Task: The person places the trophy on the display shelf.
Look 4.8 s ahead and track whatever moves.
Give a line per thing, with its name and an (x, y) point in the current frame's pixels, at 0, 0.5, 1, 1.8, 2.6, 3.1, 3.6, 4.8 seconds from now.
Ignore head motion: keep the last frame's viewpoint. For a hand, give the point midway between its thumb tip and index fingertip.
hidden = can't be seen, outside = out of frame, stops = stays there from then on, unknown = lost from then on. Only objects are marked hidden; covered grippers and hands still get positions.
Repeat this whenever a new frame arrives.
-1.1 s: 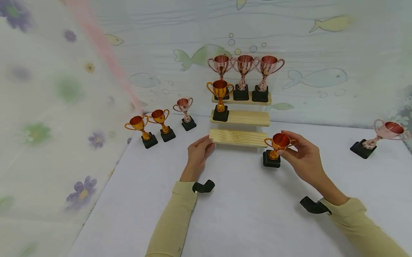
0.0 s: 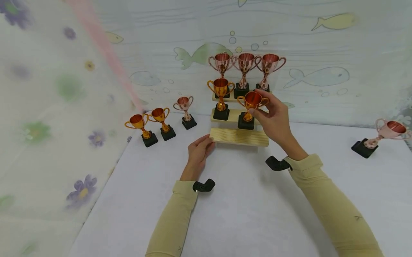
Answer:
gold trophy with black base: (250, 110) (246, 106) (244, 102) (242, 100) stops
right hand: (250, 101) (245, 94) (243, 89) (242, 86) (298, 90) (406, 97) unknown

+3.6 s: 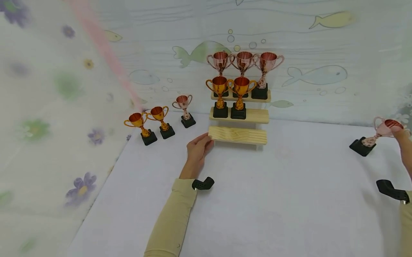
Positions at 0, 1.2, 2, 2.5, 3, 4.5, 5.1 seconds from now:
rose-pink trophy with black base: (375, 138) (369, 138) (338, 140) (299, 133) (281, 112) (262, 99) (262, 99)

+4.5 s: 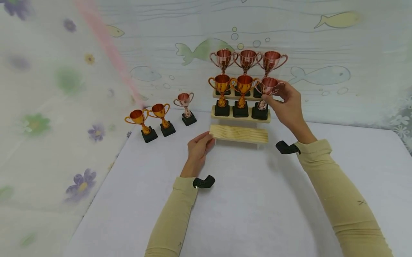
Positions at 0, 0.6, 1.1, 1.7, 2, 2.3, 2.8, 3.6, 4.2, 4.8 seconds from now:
gold trophy with black base: (143, 126) (143, 126) (143, 126) (143, 126) (143, 126) (145, 126) (144, 126) (139, 136) (165, 150) (219, 133)
left hand: (209, 133) (204, 135) (162, 154) (127, 129) (133, 121) (135, 118) (138, 117) (135, 129) (159, 140) (217, 124)
right hand: (264, 90) (274, 119) (264, 145) (264, 139) stops

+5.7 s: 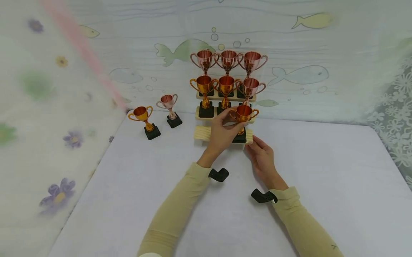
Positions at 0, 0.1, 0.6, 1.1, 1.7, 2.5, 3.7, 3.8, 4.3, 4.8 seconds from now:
left hand: (242, 115) (243, 115) (248, 114) (247, 114) (247, 114) (204, 150) (124, 128) (126, 126) (136, 122) (138, 115)

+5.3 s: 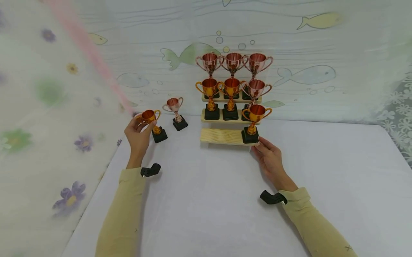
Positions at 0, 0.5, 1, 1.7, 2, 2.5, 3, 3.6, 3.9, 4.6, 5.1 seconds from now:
gold trophy with black base: (154, 126) (154, 130) (180, 129) (224, 126) (228, 123) stops
left hand: (150, 118) (147, 122) (175, 122) (223, 118) (225, 114) (226, 117) (227, 114) (228, 116) (220, 121) (185, 134) (163, 127)

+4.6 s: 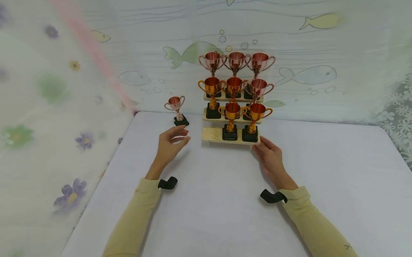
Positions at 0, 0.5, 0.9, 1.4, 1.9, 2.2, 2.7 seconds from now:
rose-pink trophy with black base: (178, 112) (178, 112) (178, 112) (179, 112) (179, 112) (179, 115) (182, 126)
left hand: (186, 132) (164, 125) (166, 111) (173, 104) (175, 104) (175, 107) (179, 118)

